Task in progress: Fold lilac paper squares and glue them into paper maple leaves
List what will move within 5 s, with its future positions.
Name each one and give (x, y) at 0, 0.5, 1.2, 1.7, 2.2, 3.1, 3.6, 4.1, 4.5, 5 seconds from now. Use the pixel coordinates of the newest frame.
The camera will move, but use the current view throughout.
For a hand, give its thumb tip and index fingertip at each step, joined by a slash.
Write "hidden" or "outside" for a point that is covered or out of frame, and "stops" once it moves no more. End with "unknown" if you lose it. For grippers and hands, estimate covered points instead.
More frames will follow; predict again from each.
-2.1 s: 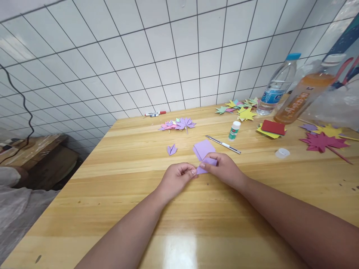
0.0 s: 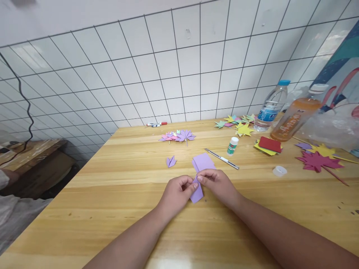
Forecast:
partly folded lilac paper: (196, 191) (197, 194) (197, 196) (197, 193) (196, 196) (197, 195) (195, 182) (194, 186) (194, 190) (188, 186)
left hand: (198, 184)/(196, 189) (199, 187)/(194, 193) (199, 188)/(193, 194) (198, 185)/(197, 193) (197, 189)/(196, 196) (198, 191)/(196, 198) (195, 178)/(194, 182) (196, 179)/(194, 182) (194, 178)/(192, 180) (185, 171)/(183, 174)
right hand: (197, 178)/(195, 180) (198, 177)/(198, 181) (199, 182)/(199, 185) (197, 181)/(198, 182) (196, 181)/(196, 182) (198, 177)/(201, 181) (195, 183)/(198, 186) (194, 185)/(193, 186) (195, 184)/(197, 189) (203, 185)/(197, 173)

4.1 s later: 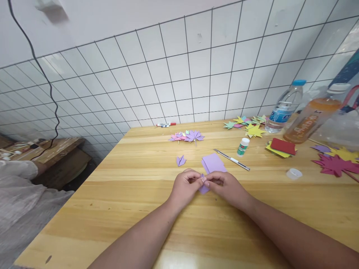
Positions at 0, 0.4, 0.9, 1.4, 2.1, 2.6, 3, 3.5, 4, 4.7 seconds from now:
partly folded lilac paper: (204, 185) (205, 188) (198, 184) (200, 182) (203, 174) (205, 171) (204, 172) (206, 174) (205, 174) (206, 181)
left hand: (207, 178)/(204, 181) (205, 176)/(202, 179) (196, 169)/(194, 173) (196, 170)/(198, 171) (205, 179)/(201, 172) (207, 181)/(204, 177) (209, 182)/(206, 180) (209, 180)/(204, 181) (209, 181)/(206, 183) (203, 178)/(203, 183)
right hand: (205, 183)/(203, 184) (205, 182)/(207, 188) (213, 184)/(207, 172) (209, 185)/(204, 184) (211, 182)/(206, 182) (211, 178)/(209, 178) (210, 178)/(210, 175) (208, 179)/(211, 184) (208, 179)/(212, 185) (209, 177)/(205, 178)

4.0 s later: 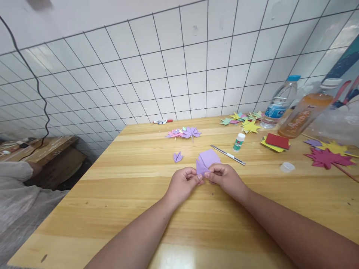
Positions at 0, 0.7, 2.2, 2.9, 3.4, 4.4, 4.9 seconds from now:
partly folded lilac paper: (201, 169) (202, 176) (204, 175) (204, 173) (199, 176) (202, 178) (201, 184)
left hand: (205, 175)/(202, 178) (200, 173)/(200, 178) (198, 177)/(201, 162) (198, 173)/(200, 172) (201, 175)/(201, 167) (199, 179)/(201, 182) (201, 179)/(202, 181)
right hand: (204, 174)/(209, 180) (205, 172)/(201, 173) (204, 176)/(207, 175) (207, 172)/(207, 175) (206, 180)/(202, 180) (207, 174)/(205, 173) (209, 178)/(203, 180)

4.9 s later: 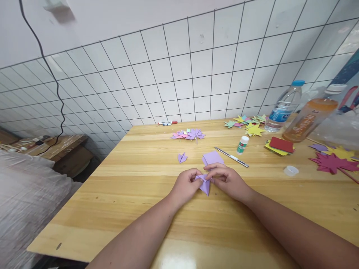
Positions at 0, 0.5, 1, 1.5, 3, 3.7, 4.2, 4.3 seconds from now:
partly folded lilac paper: (204, 184) (206, 185) (207, 186) (208, 179) (208, 181) (207, 180) (211, 182) (209, 173)
right hand: (212, 179)/(206, 181) (209, 179)/(208, 174) (208, 179)/(207, 172) (208, 178)/(210, 179) (207, 176)/(207, 180) (207, 175)/(208, 179) (211, 177)/(208, 179) (213, 177)/(211, 164)

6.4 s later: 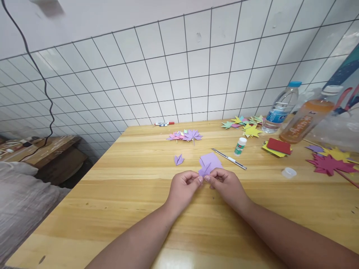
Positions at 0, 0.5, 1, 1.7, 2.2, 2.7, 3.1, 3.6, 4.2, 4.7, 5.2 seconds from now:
partly folded lilac paper: (205, 170) (204, 170) (205, 169) (208, 179) (202, 178) (198, 175) (200, 176) stops
left hand: (204, 178)/(203, 184) (203, 176)/(202, 183) (205, 177)/(204, 183) (203, 182)/(204, 187) (206, 179)/(202, 178) (204, 177)/(202, 175) (210, 187)/(207, 177) (209, 184)/(207, 177) (207, 186)/(206, 181) (207, 184)/(206, 184) (206, 184)/(203, 180)
right hand: (205, 177)/(209, 182) (204, 180)/(208, 181) (206, 176)/(212, 184) (205, 180)/(206, 183) (211, 180)/(206, 174) (210, 180)/(204, 179) (210, 178)/(206, 178) (208, 181)/(204, 177) (206, 182)/(208, 183) stops

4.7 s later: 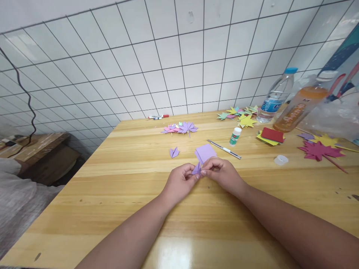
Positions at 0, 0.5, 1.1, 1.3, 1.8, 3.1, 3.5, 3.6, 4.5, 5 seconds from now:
right hand: (201, 171)/(204, 173) (200, 175)/(202, 174) (200, 174)/(202, 175) (201, 174)/(203, 176) (201, 174)/(202, 176) (203, 176)/(196, 169) (203, 171)/(201, 171) (205, 169)/(201, 165) (203, 172)/(196, 171) (204, 170)/(198, 165)

